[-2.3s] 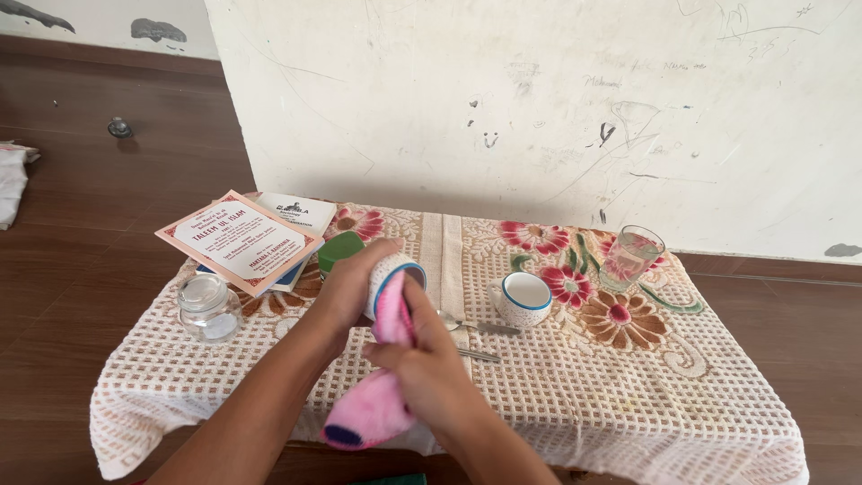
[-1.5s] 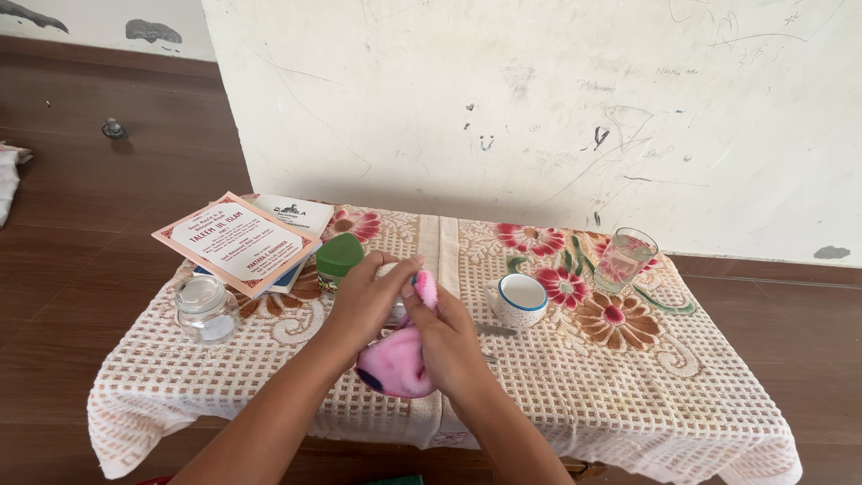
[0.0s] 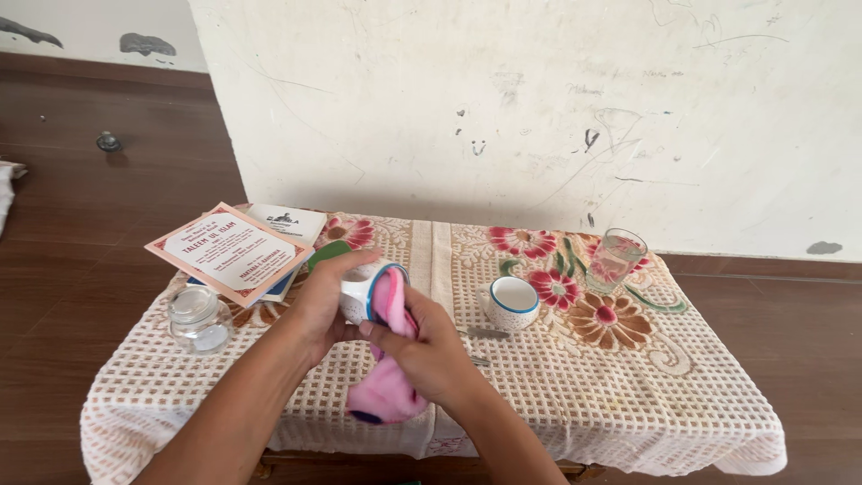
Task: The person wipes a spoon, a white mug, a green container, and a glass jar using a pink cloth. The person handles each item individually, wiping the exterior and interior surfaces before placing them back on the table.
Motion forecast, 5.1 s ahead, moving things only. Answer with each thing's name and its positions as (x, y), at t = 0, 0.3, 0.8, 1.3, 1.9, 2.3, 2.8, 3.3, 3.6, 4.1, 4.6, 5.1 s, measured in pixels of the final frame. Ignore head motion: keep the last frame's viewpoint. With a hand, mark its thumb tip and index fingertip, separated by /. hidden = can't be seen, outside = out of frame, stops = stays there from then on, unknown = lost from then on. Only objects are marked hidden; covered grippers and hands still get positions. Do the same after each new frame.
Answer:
white mug with blue rim: (370, 292) (368, 296) (381, 311) (375, 297) (378, 315) (380, 296) (373, 288) (376, 299) (375, 297) (384, 302) (393, 286) (369, 290)
pink cloth with dark spots: (388, 357) (382, 309) (392, 345) (384, 336) (387, 349) (396, 347) (383, 342) (389, 337) (383, 311) (382, 334) (371, 350) (364, 329)
left hand: (371, 250)/(391, 279) (375, 253)/(392, 282) (391, 272)/(397, 294) (380, 260)/(396, 287) (390, 275)/(398, 309) (388, 258)/(399, 283) (373, 247)/(392, 269) (378, 256)/(391, 282) (377, 255)/(396, 278) (388, 265)/(397, 286) (384, 260)/(399, 266) (369, 244)/(394, 278)
right hand: (364, 331)/(366, 308) (397, 353)/(383, 297) (389, 362)/(388, 330) (387, 358)/(371, 305) (392, 368)/(386, 338) (387, 344)/(391, 296) (382, 360)/(371, 321) (394, 356)/(379, 312) (402, 334)/(384, 301) (389, 359)/(387, 321) (387, 312)/(384, 301) (384, 352)/(377, 307)

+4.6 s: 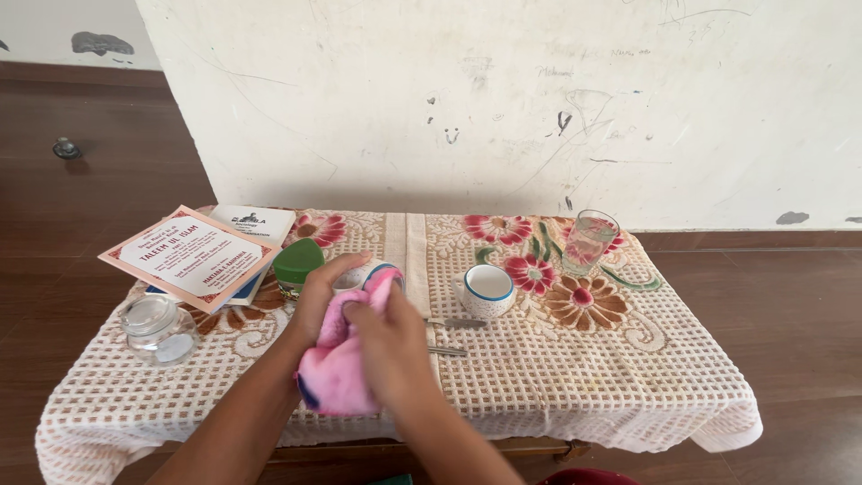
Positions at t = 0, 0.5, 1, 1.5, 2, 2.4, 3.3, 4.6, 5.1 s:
white mug with blue rim: (366, 282) (343, 288) (343, 289) (358, 299) (367, 279) (360, 269) (342, 277) stops
pink cloth with dark spots: (342, 348) (334, 327) (379, 302) (423, 337) (403, 317) (400, 311) (357, 323) (394, 291) (385, 260)
green triangular lid: (298, 260) (298, 260) (298, 260) (298, 260) (298, 260) (298, 260) (296, 256) (325, 252) (326, 259)
left hand: (356, 255)/(372, 261) (336, 239)/(365, 273) (350, 247)/(375, 279) (354, 254)/(384, 282) (358, 265)/(381, 278) (372, 303)/(377, 280) (315, 283)/(290, 222) (355, 288)/(332, 229) (350, 293)/(334, 233)
right hand: (357, 309)/(354, 297) (356, 349)/(346, 304) (396, 328)/(367, 303) (383, 346)/(391, 286) (400, 312)/(400, 292) (394, 303)/(398, 284) (330, 371)/(334, 327) (403, 274)/(398, 236) (388, 288)/(379, 236)

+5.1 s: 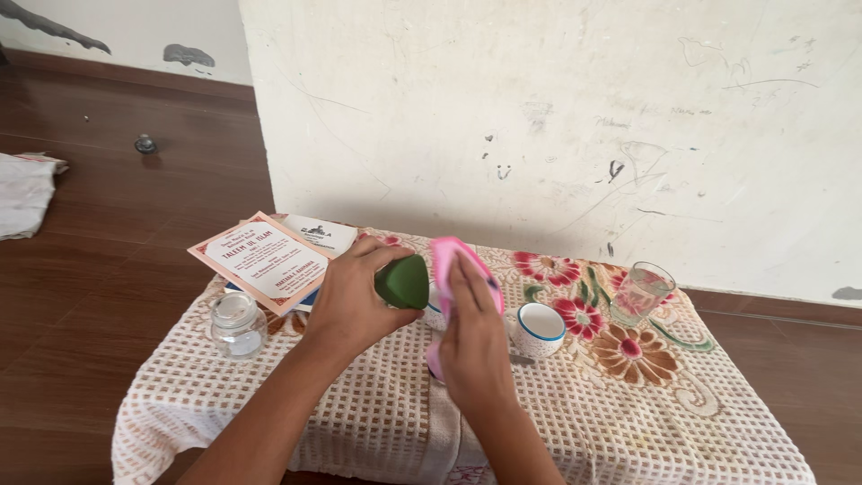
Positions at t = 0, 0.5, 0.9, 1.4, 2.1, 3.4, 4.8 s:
pink cloth with dark spots: (455, 290) (456, 282) (465, 289) (462, 294) (452, 330) (463, 317) (413, 328)
green triangular lid: (403, 282) (397, 272) (420, 287) (427, 297) (429, 282) (411, 300) (401, 259)
left hand: (418, 317)/(409, 257) (415, 302)/(403, 244) (422, 324)/(419, 258) (425, 338)/(432, 270) (427, 314)/(445, 260) (417, 265)/(423, 285) (384, 258)/(403, 253)
right hand: (454, 317)/(453, 265) (453, 321)/(446, 272) (468, 308)/(459, 261) (479, 297)/(467, 266) (470, 304)/(459, 265) (480, 287)/(463, 261) (429, 322)/(413, 289)

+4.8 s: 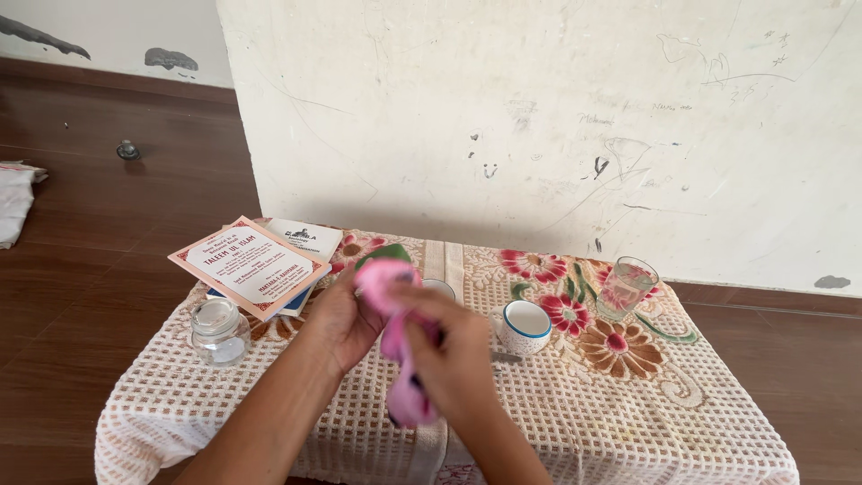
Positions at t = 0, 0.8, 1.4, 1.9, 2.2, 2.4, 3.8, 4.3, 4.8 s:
pink cloth with dark spots: (397, 330) (439, 310) (422, 337) (420, 278) (407, 278) (435, 335) (406, 289) (412, 307) (404, 298)
green triangular lid: (385, 261) (404, 284) (378, 276) (399, 284) (392, 292) (416, 284) (395, 297) stops
left hand: (368, 261)/(387, 255) (398, 267)/(413, 266) (359, 254)/(378, 261) (385, 275)/(397, 264) (381, 281)/(388, 266) (394, 281)/(404, 263) (396, 258)/(425, 262) (394, 262)/(423, 266) (391, 260)/(415, 265)
right hand: (413, 324)/(397, 291) (428, 306)/(440, 260) (442, 318)/(420, 287) (432, 329)/(419, 268) (437, 339)/(417, 269) (452, 308)/(447, 287) (431, 325)/(404, 293) (437, 327)/(412, 313) (414, 345)/(401, 321)

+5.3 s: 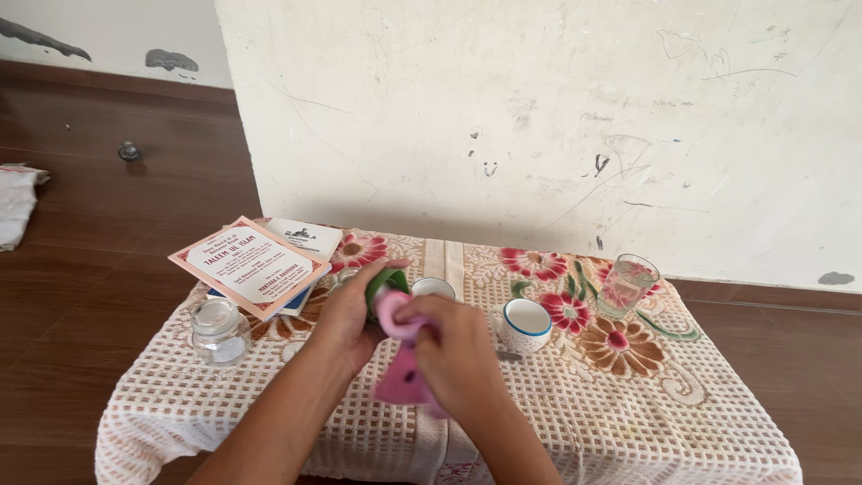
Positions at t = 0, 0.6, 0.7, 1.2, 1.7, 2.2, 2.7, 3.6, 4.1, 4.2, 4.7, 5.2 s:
pink cloth with dark spots: (404, 344) (387, 317) (386, 304) (428, 368) (483, 371) (483, 342) (502, 334) (469, 332) (471, 315) (476, 315) (468, 324) (488, 327)
green triangular lid: (387, 295) (382, 290) (380, 291) (384, 295) (384, 335) (366, 359) stops
small glass jar with green label: (345, 283) (345, 283) (345, 283) (345, 283) (345, 283) (355, 294) (401, 282) (431, 294) (429, 292) (426, 290) stops
left hand: (379, 260)/(403, 265) (374, 261)/(398, 265) (373, 264)/(397, 269) (377, 261)/(397, 276) (400, 353)/(381, 318) (352, 298)/(342, 297) (386, 292)/(387, 290) (416, 305)/(414, 297) (412, 302)/(411, 295) (409, 302)/(406, 293) stops
right hand: (418, 327)/(396, 302) (408, 355)/(375, 303) (406, 362)/(378, 308) (449, 327)/(427, 315) (458, 319)/(488, 331) (497, 310)/(487, 300) (513, 294)/(509, 281) (487, 303)/(470, 271) (497, 278)/(491, 261) (509, 275)/(496, 267) (491, 308)/(480, 307) (518, 302)/(527, 285)

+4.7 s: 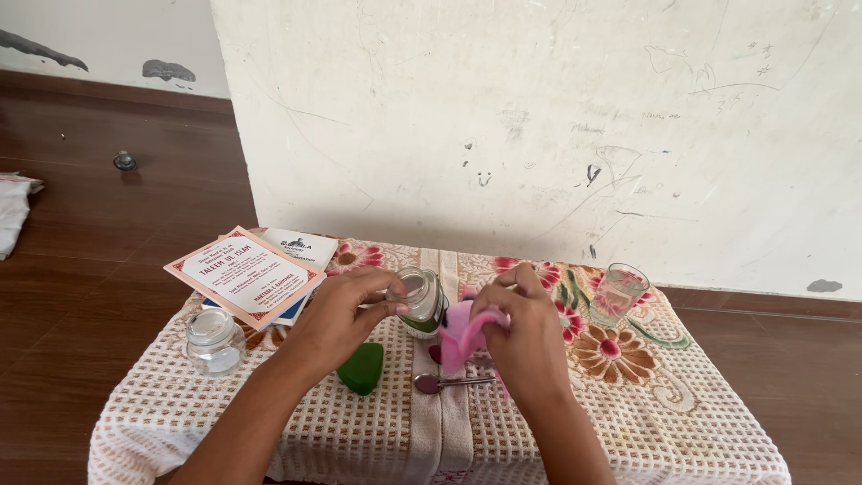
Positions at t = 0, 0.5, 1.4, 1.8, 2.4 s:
pink cloth with dark spots: (463, 333) (483, 335) (429, 295) (426, 316) (442, 313)
small glass jar with green label: (420, 300) (419, 294) (409, 283) (405, 279) (412, 287)
left hand: (406, 307)/(402, 299) (405, 304)/(402, 297) (397, 297)/(405, 286) (392, 297)/(393, 289) (401, 300)/(400, 299)
right hand: (486, 317)/(475, 316) (513, 310)/(522, 294) (458, 298)/(439, 280) (432, 312)/(438, 302) (442, 311)/(434, 286)

